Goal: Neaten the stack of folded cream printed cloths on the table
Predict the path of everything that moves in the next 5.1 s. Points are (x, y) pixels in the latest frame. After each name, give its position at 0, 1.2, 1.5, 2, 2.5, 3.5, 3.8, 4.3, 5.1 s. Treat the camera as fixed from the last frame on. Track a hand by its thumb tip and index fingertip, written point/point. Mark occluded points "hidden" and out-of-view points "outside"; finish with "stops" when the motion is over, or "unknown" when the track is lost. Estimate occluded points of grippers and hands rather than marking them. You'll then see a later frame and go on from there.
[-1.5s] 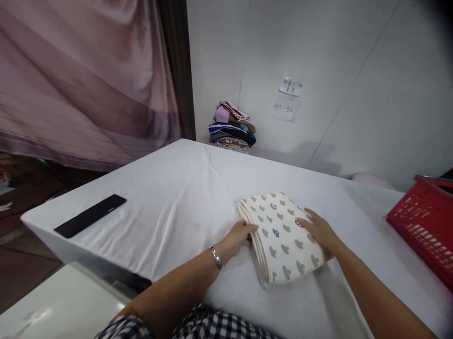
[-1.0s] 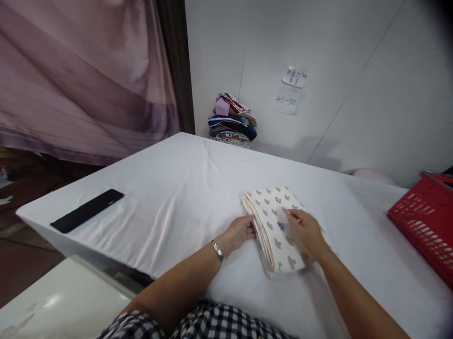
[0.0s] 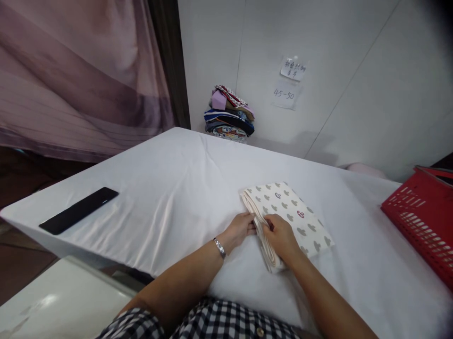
left hand: (257, 214)/(262, 215) (256, 219)/(252, 224) (253, 219)/(250, 223) (254, 215)/(251, 221) (264, 240)/(260, 243) (254, 211)/(250, 217) (254, 203)/(250, 209) (250, 203)/(249, 206) (265, 205)/(265, 193)
right hand: (267, 225)/(263, 221) (269, 223)/(265, 219) (264, 225)/(261, 220) (266, 231)/(261, 221) (269, 230)/(264, 220) (264, 235)/(258, 229) (262, 242)/(256, 229) (260, 257)/(253, 242) (262, 259)/(252, 246)

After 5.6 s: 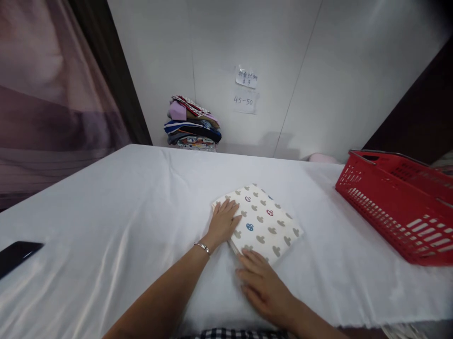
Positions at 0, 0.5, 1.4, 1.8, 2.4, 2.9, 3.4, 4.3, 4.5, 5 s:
stack of folded cream printed cloths: (258, 223) (258, 226) (269, 217) (269, 219) (266, 218) (266, 215) stops
right hand: (252, 280)/(237, 269) (282, 218)/(283, 212) (263, 239)/(261, 223) (273, 222)/(269, 213) (278, 195)/(278, 190) (270, 220)/(268, 210) (294, 247)/(289, 233) (286, 240)/(280, 235) stops

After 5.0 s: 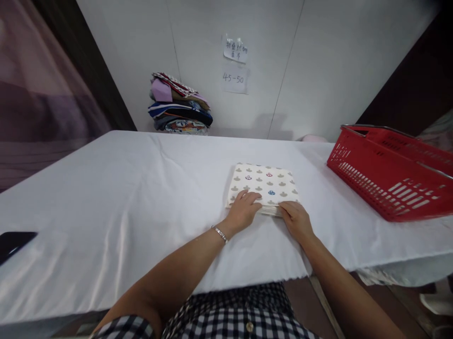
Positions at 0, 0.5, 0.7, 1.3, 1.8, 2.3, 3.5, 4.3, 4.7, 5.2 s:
left hand: (253, 205)/(259, 208) (263, 205)/(262, 208) (261, 203)/(262, 209) (261, 203)/(262, 208) (262, 203)/(263, 208) (262, 206)/(263, 206) (259, 210)/(260, 210) (264, 219)/(264, 202) stops
right hand: (282, 208)/(277, 205) (282, 208)/(277, 204) (282, 209)/(277, 204) (279, 211)/(274, 204) (279, 207)/(277, 204) (281, 208)/(277, 208) (267, 218)/(263, 204) (260, 179)/(263, 171) (233, 176)/(234, 167) (234, 173)/(236, 164)

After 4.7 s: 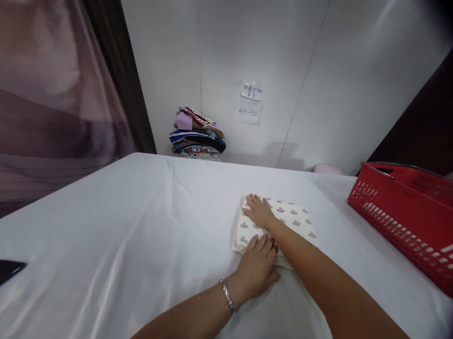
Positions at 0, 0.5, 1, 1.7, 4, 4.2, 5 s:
stack of folded cream printed cloths: (274, 229) (274, 229) (274, 229) (278, 232) (268, 239) stops
left hand: (281, 278)/(279, 247) (281, 276)/(278, 247) (280, 274)/(279, 247) (246, 221)/(240, 212) (244, 220)/(230, 214) (247, 225)/(230, 213) unknown
right hand: (244, 210)/(246, 198) (245, 207)/(247, 196) (265, 208)/(266, 198) (306, 226)/(316, 221) unknown

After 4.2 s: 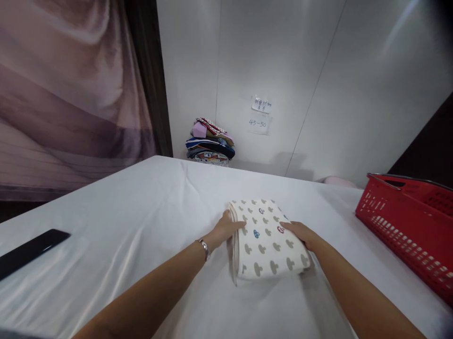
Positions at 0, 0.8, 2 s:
stack of folded cream printed cloths: (267, 239) (265, 238) (290, 245)
right hand: (280, 223)/(280, 228) (281, 226)/(284, 227) (275, 238)/(282, 222)

